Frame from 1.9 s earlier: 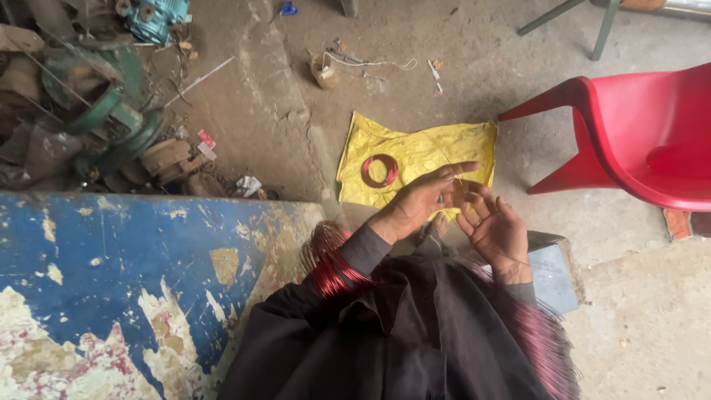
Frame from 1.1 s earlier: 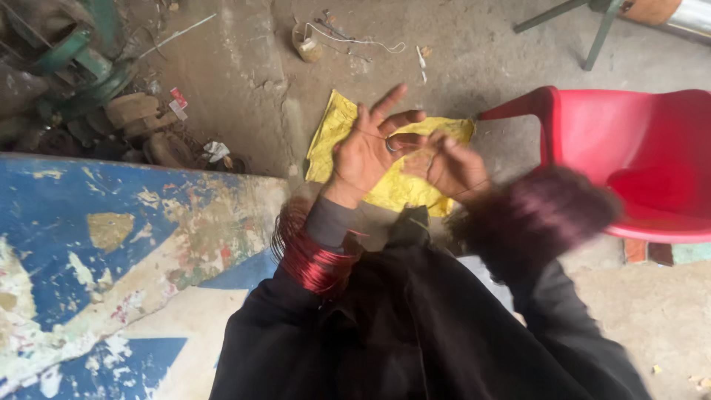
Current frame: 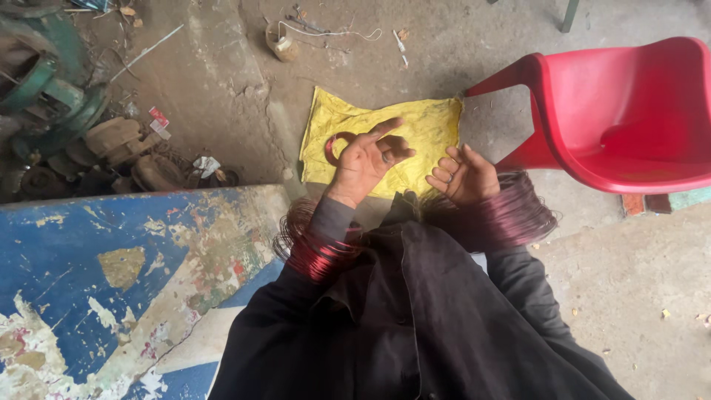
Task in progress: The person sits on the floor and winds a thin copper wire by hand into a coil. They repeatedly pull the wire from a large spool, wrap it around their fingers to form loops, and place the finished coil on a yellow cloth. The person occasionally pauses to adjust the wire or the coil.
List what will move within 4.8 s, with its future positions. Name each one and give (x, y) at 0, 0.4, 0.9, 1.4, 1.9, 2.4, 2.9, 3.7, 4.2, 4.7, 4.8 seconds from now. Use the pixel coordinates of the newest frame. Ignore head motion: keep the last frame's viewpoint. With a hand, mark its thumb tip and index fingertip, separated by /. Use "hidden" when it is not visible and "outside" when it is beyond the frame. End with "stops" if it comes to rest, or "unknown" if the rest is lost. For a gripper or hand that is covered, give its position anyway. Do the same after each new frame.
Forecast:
bright red copper wire coil: (318, 244) (309, 250) (318, 238) (312, 244) (304, 232) (309, 222) (313, 224) (282, 202) (308, 231) (309, 236) (309, 238)
large dark maroon wire coil: (494, 214) (488, 208) (490, 204) (488, 207) (533, 213) (538, 224) (530, 245) (520, 235) (511, 237) stops
left hand: (376, 125)/(407, 115) (360, 126)/(384, 111) (341, 110)/(375, 82) (333, 117)/(385, 93) (314, 88)/(376, 75) (327, 56)/(359, 39) (332, 71)/(371, 57) (342, 49)/(400, 83) (343, 107)/(370, 95) (328, 118)/(362, 101) (319, 129)/(356, 93)
right hand: (462, 131)/(443, 138) (484, 130)/(458, 122) (492, 122)/(465, 114) (478, 135)/(460, 120) (523, 103)/(497, 81) (508, 113)/(506, 80) (482, 148)/(492, 133) (469, 134)/(470, 115) (474, 136)/(483, 109) (470, 145)/(485, 120) (471, 143)/(479, 117)

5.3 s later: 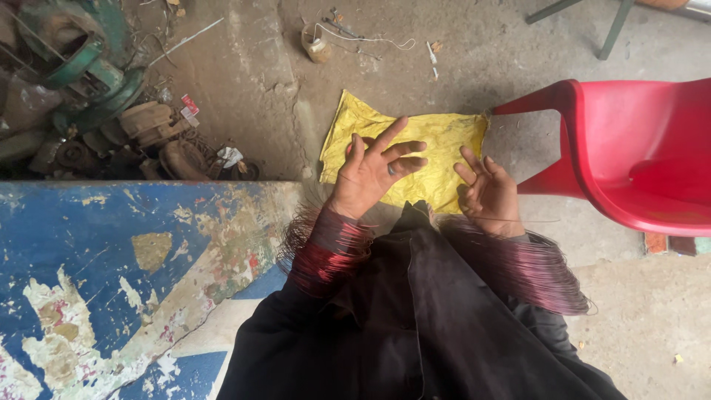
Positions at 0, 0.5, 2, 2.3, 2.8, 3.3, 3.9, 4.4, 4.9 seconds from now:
bright red copper wire coil: (325, 250) (321, 250) (312, 257) (313, 256) (342, 236) (329, 282) (405, 20) outside outside
large dark maroon wire coil: (519, 268) (517, 272) (523, 281) (523, 282) (534, 299) (550, 261) (635, 28) outside outside
left hand: (351, 135)/(408, 123) (339, 136)/(390, 120) (321, 143)/(365, 122) (324, 148)/(364, 129) (470, 210)/(480, 209) (498, 315)/(513, 307) outside outside outside
right hand: (488, 154)/(460, 147) (477, 165)/(448, 175) (479, 184)/(462, 200) (478, 184)/(461, 202) (584, 158)/(554, 148) (545, 110)/(571, 85) outside outside outside

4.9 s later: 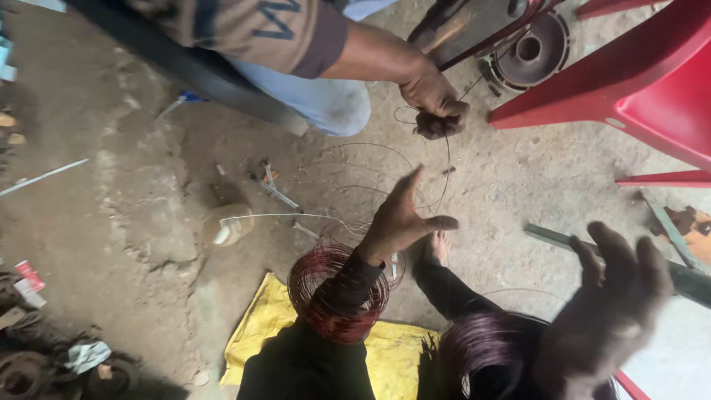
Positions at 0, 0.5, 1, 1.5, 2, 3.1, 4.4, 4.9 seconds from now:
bright red copper wire coil: (338, 293) (327, 290) (307, 355) outside outside hidden outside outside
large dark maroon wire coil: (505, 358) (477, 303) (521, 371) outside outside outside outside hidden
left hand: (464, 225)/(428, 157) (441, 225)/(448, 205) (442, 272)/(434, 272) outside/(434, 391) outside unknown
right hand: (636, 319)/(645, 244) (442, 239)/(441, 217) (469, 323)/(460, 307) outside/(444, 391) outside outside unknown

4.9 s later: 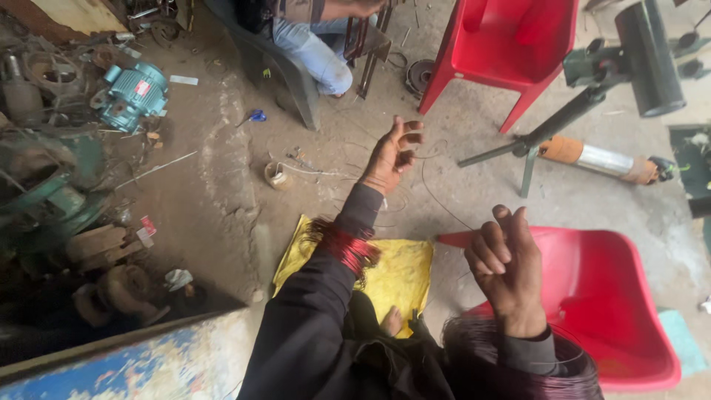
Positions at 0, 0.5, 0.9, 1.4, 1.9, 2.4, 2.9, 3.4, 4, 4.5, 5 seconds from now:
bright red copper wire coil: (344, 246) (340, 163) (312, 117) (311, 162) (326, 288) (261, 362) outside outside outside outside outside
large dark maroon wire coil: (519, 361) (506, 204) (481, 102) (505, 199) (556, 324) outside outside outside outside outside outside
left hand: (407, 113)/(429, 119) (416, 77)/(422, 93) (387, 48)/(390, 61) (362, 78)/(377, 91) (361, 163)/(397, 171) (309, 221)/(343, 221) (240, 345)/(297, 343) (251, 371)/(298, 344) (235, 381)/(288, 363) outside/(286, 380) (229, 394)/(275, 395)
right hand: (528, 206)/(502, 212) (427, 103)/(418, 110) (553, 37)/(554, 33) (574, 93)/(550, 93) (541, 211)/(502, 193) (486, 292)/(475, 268) (381, 376)/(370, 349) outside/(391, 379) outside/(344, 399) outside/(379, 382) outside

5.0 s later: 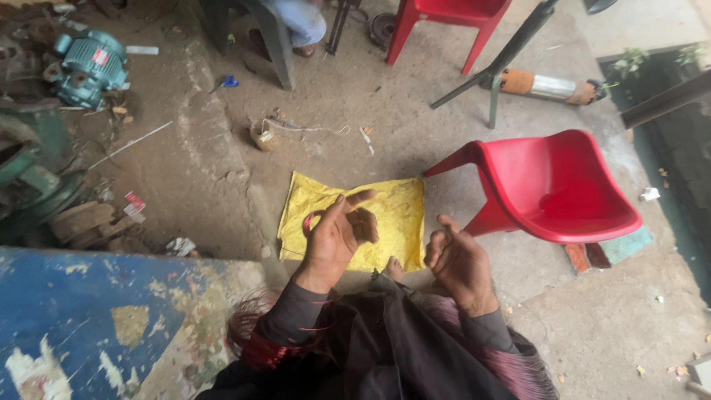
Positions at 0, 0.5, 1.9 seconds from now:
bright red copper wire coil: (270, 333) (268, 348) (274, 311)
large dark maroon wire coil: (494, 353) (491, 358) (498, 321)
left hand: (339, 194)/(375, 195) (304, 205)/(341, 190) (348, 164)/(378, 159)
right hand: (455, 230)/(439, 219) (459, 232)/(458, 205) (412, 207)/(399, 192)

